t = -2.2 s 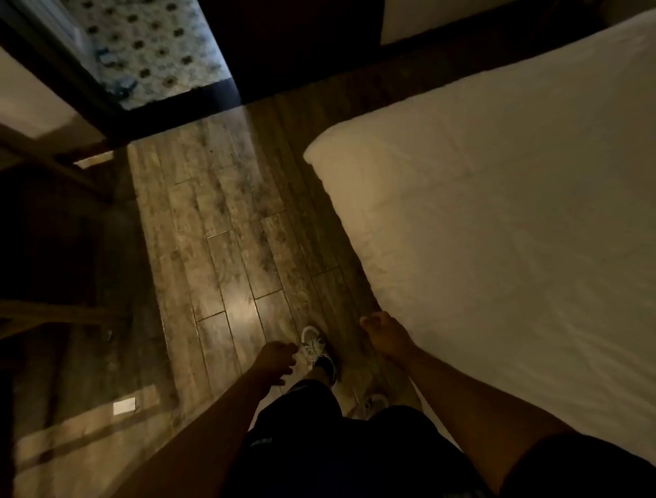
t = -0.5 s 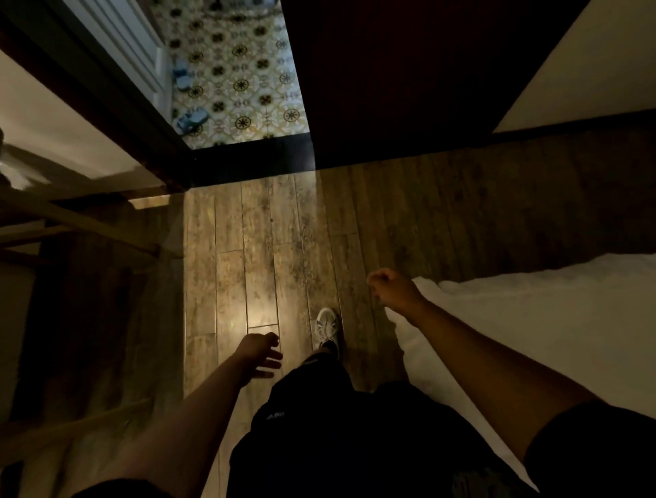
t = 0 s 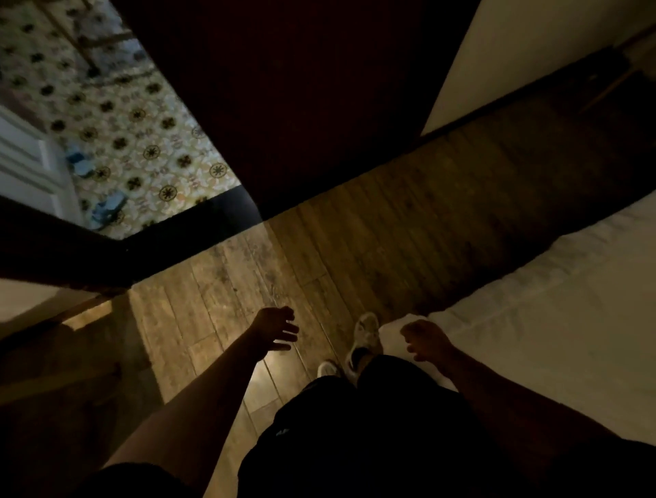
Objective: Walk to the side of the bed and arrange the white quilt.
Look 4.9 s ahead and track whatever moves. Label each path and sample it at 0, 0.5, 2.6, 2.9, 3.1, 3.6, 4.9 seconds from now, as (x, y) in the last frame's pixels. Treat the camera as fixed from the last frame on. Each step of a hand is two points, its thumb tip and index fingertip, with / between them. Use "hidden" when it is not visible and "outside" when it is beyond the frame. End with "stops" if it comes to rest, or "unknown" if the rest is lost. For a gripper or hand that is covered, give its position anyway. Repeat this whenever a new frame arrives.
left hand: (291, 312)/(295, 323) (344, 217)/(338, 229) outside outside outside outside (505, 327)/(499, 326)

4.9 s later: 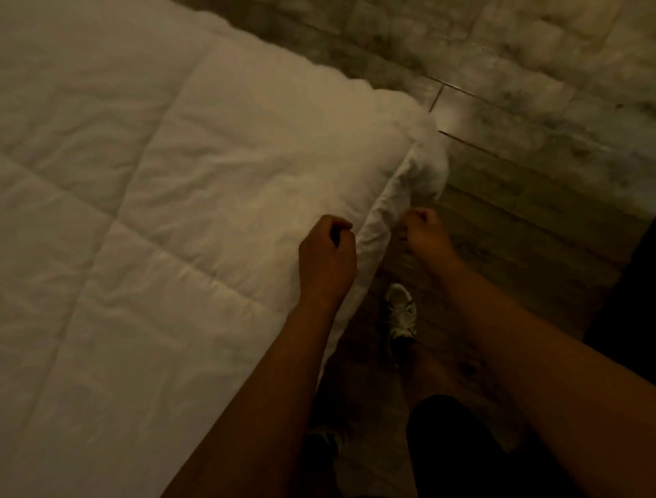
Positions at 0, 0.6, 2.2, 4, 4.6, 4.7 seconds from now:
white quilt: (154, 226) (256, 143) outside outside outside outside
left hand: (347, 226)/(353, 223) (425, 170)/(409, 127) (177, 369)/(196, 357) outside outside outside
right hand: (404, 202)/(404, 211) (440, 146)/(422, 158) (156, 385)/(126, 338) outside outside outside

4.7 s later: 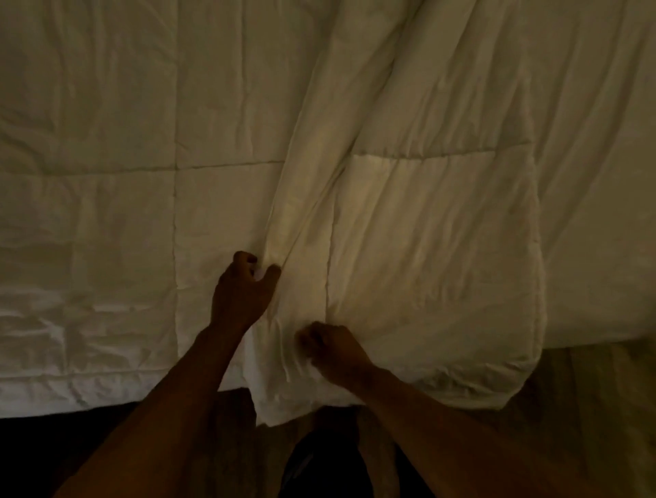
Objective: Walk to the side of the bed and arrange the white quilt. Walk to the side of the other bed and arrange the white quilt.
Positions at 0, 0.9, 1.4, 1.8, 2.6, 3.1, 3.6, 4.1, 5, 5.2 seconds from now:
white quilt: (287, 180) (321, 46) (235, 58) (222, 110) (257, 200) (285, 229) (343, 262) outside stops
left hand: (278, 265)/(256, 260) (322, 67)/(311, 87) (218, 47)/(216, 79) (224, 125)/(223, 163) (272, 350)/(252, 350) (255, 356)/(233, 360) (324, 392)/(287, 361) (466, 441)/(445, 423) (614, 449)/(596, 451) outside
right hand: (298, 333)/(305, 347) (332, 51)/(341, 80) (232, 33)/(243, 45) (245, 88)/(250, 81) (335, 326)/(340, 290) (434, 388)/(449, 367) (491, 382)/(491, 379) (523, 456)/(513, 460) outside outside

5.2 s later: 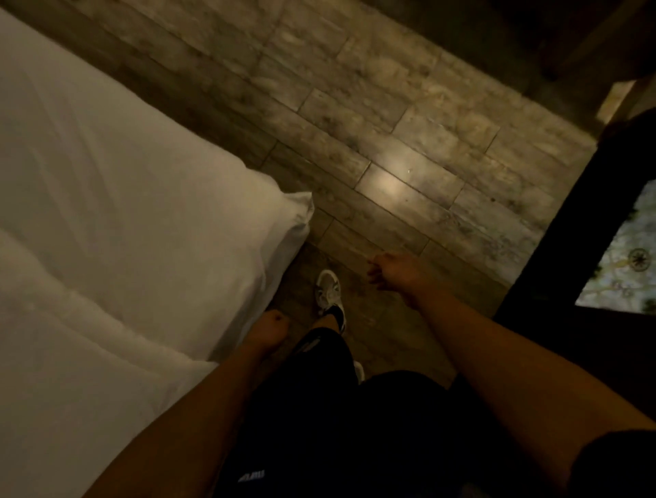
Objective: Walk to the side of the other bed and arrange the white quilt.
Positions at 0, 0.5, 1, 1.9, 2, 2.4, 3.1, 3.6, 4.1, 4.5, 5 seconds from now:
left hand: (285, 321)/(288, 331) (302, 145)/(303, 152) (286, 106)/(289, 117) outside outside outside outside outside outside outside outside
right hand: (373, 258)/(369, 265) (433, 202)/(433, 213) (375, 30)/(372, 39) outside outside outside outside outside outside outside outside

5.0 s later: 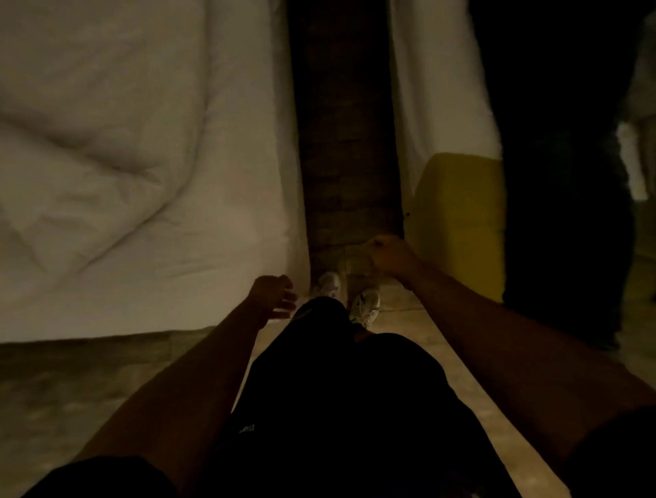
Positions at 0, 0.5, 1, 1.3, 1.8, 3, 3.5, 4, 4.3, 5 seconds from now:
white quilt: (92, 123) (92, 123) (92, 123) (92, 123) (92, 123) (64, 18) outside outside outside outside
left hand: (294, 286)/(297, 293) (258, 228)/(265, 234) (231, 146)/(242, 155) (252, 158)/(262, 166) (130, 192)/(154, 209) unknown

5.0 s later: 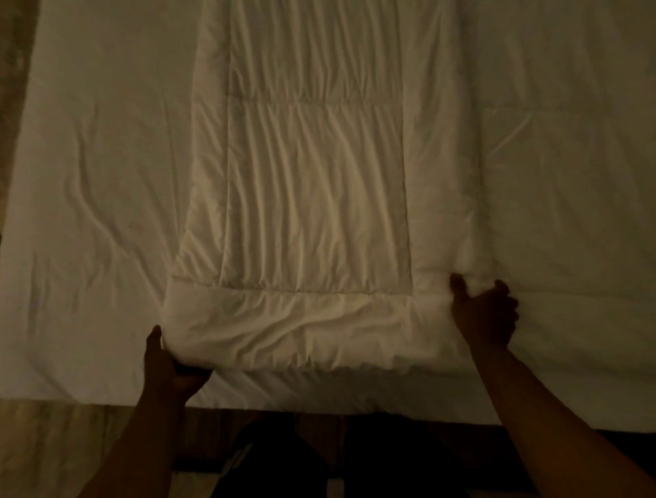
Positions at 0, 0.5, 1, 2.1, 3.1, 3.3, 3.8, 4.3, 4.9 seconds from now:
white quilt: (410, 175) (404, 190) (407, 198) (438, 152) (438, 152) outside outside outside outside
left hand: (161, 317)/(187, 319) (165, 358)/(166, 366) (181, 352)/(177, 362) (425, 423)/(424, 433) outside outside outside outside outside/(643, 173)
right hand: (455, 279)/(493, 291) (507, 288)/(526, 301) (468, 301)/(480, 316) (544, 417)/(536, 403) outside outside outside outside outside

